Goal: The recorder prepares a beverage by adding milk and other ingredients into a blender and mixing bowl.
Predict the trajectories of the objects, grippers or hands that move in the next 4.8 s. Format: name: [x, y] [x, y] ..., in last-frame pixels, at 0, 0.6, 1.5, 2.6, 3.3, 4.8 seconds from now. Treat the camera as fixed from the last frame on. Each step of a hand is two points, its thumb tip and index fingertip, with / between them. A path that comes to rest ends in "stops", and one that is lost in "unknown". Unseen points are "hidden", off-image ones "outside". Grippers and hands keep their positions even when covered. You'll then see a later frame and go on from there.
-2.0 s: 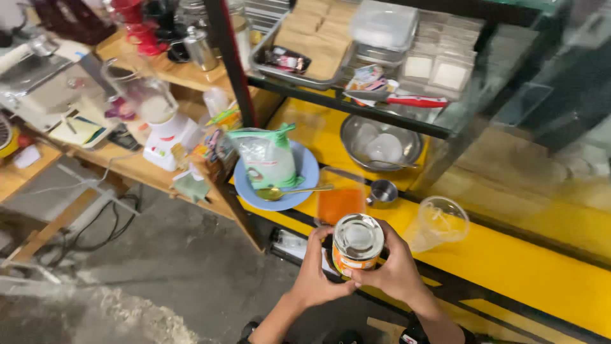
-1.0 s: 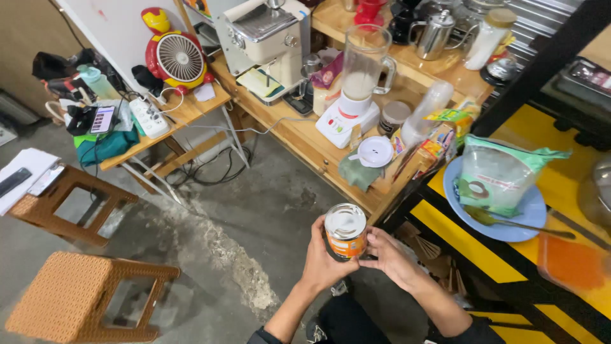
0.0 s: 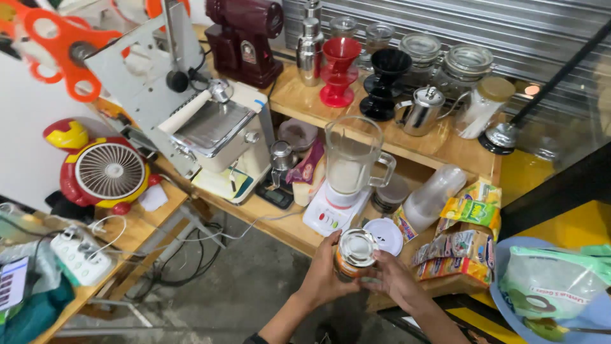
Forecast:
orange-labelled milk can: [355, 254] [405, 177] [380, 98] [372, 86] [366, 78] [363, 85]
left hand: [359, 284]/[337, 233] [333, 187]/[329, 151] [335, 186]/[336, 145] [330, 195]/[334, 145] stops
right hand: [380, 255]/[366, 256] [419, 187]/[429, 183] [370, 126]/[405, 94] [361, 116]/[396, 85] [355, 108]/[390, 80] [354, 118]/[384, 86]

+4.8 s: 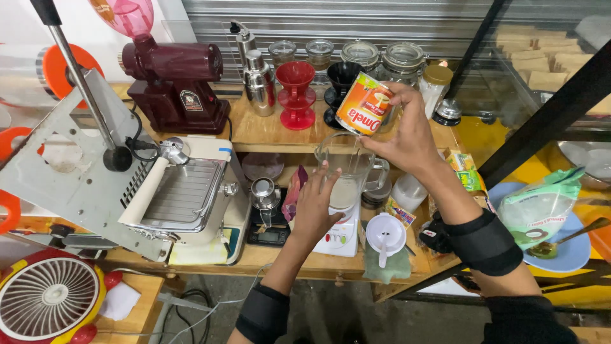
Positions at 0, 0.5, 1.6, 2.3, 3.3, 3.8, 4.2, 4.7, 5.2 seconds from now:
orange-labelled milk can: [366, 104] [368, 105] [362, 115] [370, 118] [390, 115] [408, 229] [458, 336] outside outside
left hand: [342, 217]/[340, 170] [342, 217]/[339, 169] [343, 216]/[339, 168] [343, 215]/[338, 167] [350, 211]/[335, 178] [366, 276]/[362, 255] outside/[437, 297] outside outside
right hand: [361, 138]/[393, 102] [363, 138]/[397, 102] [355, 142]/[392, 109] [366, 134]/[404, 113] [413, 112]/[409, 109] [439, 238]/[419, 230] outside/[466, 339] outside outside

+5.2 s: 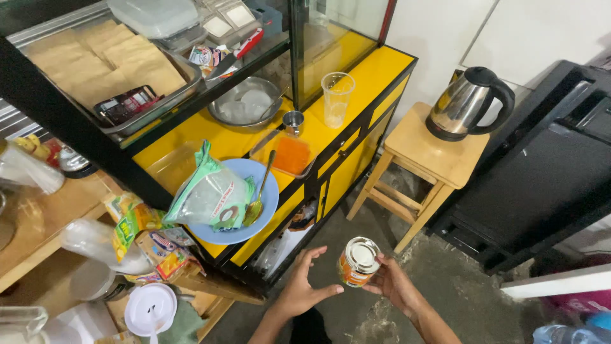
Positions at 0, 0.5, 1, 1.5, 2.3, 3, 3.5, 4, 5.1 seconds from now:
orange-labelled milk can: [359, 262] [365, 195] [380, 124] [356, 104] [353, 99] stops
steel mixing bowl: [244, 102] [244, 102] [244, 102] [244, 102] [244, 102] [245, 121] [230, 112] [245, 120] [290, 252]
long gold spoon: hidden [258, 128] [258, 128] [258, 128] [258, 128] [259, 130] [246, 118] [263, 122] [323, 215]
left hand: [340, 291]/[324, 247] [344, 198]/[333, 177] [345, 152]/[339, 141] [336, 134]/[331, 128] [250, 122]/[245, 133] [234, 140]/[234, 140] [224, 131]/[224, 131] [238, 150]/[241, 151] [301, 303]/[287, 297]
right hand: [381, 254]/[366, 259] [384, 185]/[371, 191] [396, 116]/[386, 124] [366, 94]/[362, 104] [332, 138]/[333, 125] [320, 149]/[325, 143] [322, 148]/[326, 143] [307, 129]/[298, 119] [319, 198]/[313, 192]

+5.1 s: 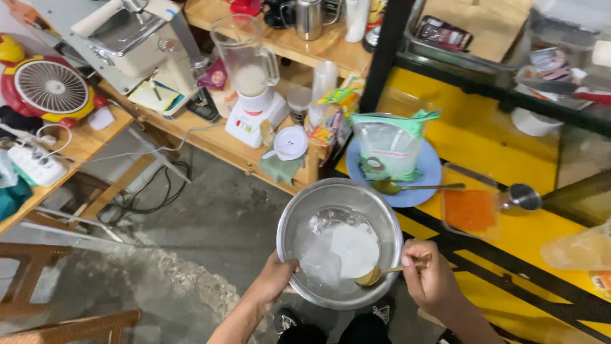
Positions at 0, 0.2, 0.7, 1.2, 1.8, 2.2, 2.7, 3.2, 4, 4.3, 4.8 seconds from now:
steel mixing bowl: [339, 243] [290, 250] [218, 214] [217, 159] [193, 122] [182, 113] [182, 108] [179, 99] [176, 94] stops
long gold spoon: [390, 271] [335, 267] [275, 199] [238, 138] [221, 111] [209, 106] [214, 93] [223, 15] [209, 54] [184, 103] [188, 93]
small ice chunk: hidden hidden hidden hidden [203, 127] [195, 111] [198, 96] [207, 15] hidden hidden hidden
left hand: [297, 266]/[301, 252] [256, 272]/[262, 261] [199, 242]/[208, 235] [199, 186]/[213, 182] [188, 140]/[203, 139] [175, 130]/[195, 132] [175, 125]/[191, 131] [171, 117]/[187, 122] [166, 114]/[184, 116] stops
right hand: [405, 260]/[410, 251] [351, 249]/[355, 242] [302, 195]/[305, 193] [267, 146]/[272, 144] [249, 116]/[254, 117] [235, 114]/[240, 115] [239, 101]/[243, 102] [242, 13]/[247, 15] [231, 52]/[236, 50] [208, 110]/[211, 106] [201, 110]/[203, 106]

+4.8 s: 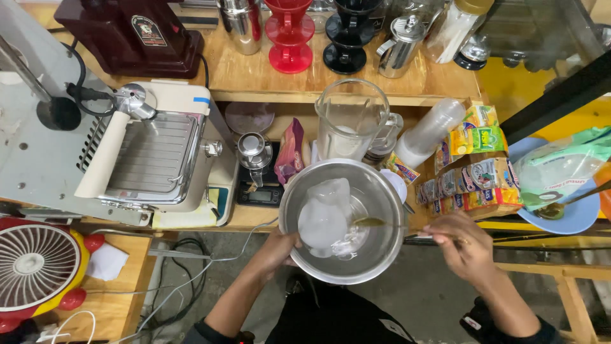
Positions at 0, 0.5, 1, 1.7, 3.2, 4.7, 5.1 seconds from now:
steel mixing bowl: [343, 222] [340, 224] [336, 220] [333, 219] [337, 226] [331, 232] [337, 235]
long gold spoon: [406, 227] [381, 233] [379, 238] [380, 231] [393, 231] [380, 255] [361, 259]
left hand: [298, 241]/[303, 232] [298, 243]/[302, 229] [296, 241]/[299, 228] [294, 240]/[297, 231] [294, 244]/[298, 232] [291, 252]/[297, 247] [294, 251]/[301, 251]
right hand: [426, 240]/[424, 234] [409, 215]/[401, 221] [410, 219]/[400, 226] [416, 211]/[405, 218] [424, 233]/[420, 226] [404, 252]/[401, 252] [385, 261]/[382, 259]

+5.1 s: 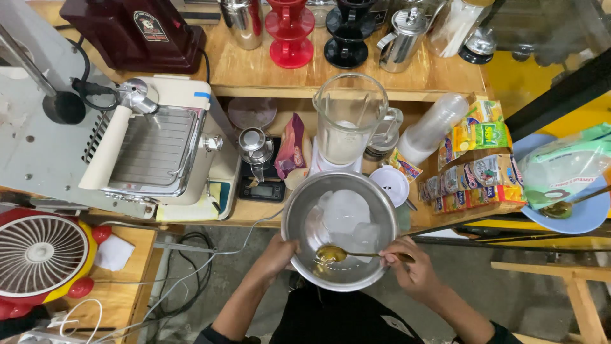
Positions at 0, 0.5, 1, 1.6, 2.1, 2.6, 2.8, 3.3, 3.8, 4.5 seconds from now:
long gold spoon: [363, 254] [367, 270] [385, 270] [383, 255] [400, 208] [414, 113] [407, 115] [396, 197] [377, 214] [376, 210]
left hand: [297, 246]/[304, 245] [303, 247]/[308, 246] [306, 247]/[313, 243] [303, 245]/[308, 241] [298, 242]/[302, 233] [291, 245]/[296, 234] [291, 246]/[296, 238] [295, 249]/[302, 239] [301, 251]/[309, 247] [301, 250]/[308, 248]
right hand: [387, 257]/[383, 255] [396, 277]/[391, 275] [410, 284]/[409, 281] [421, 244]/[410, 247] [448, 201]/[442, 201] [462, 116]/[452, 115] [436, 130]/[432, 121] [437, 195]/[429, 193] [400, 210]/[395, 210] [403, 208]/[395, 209]

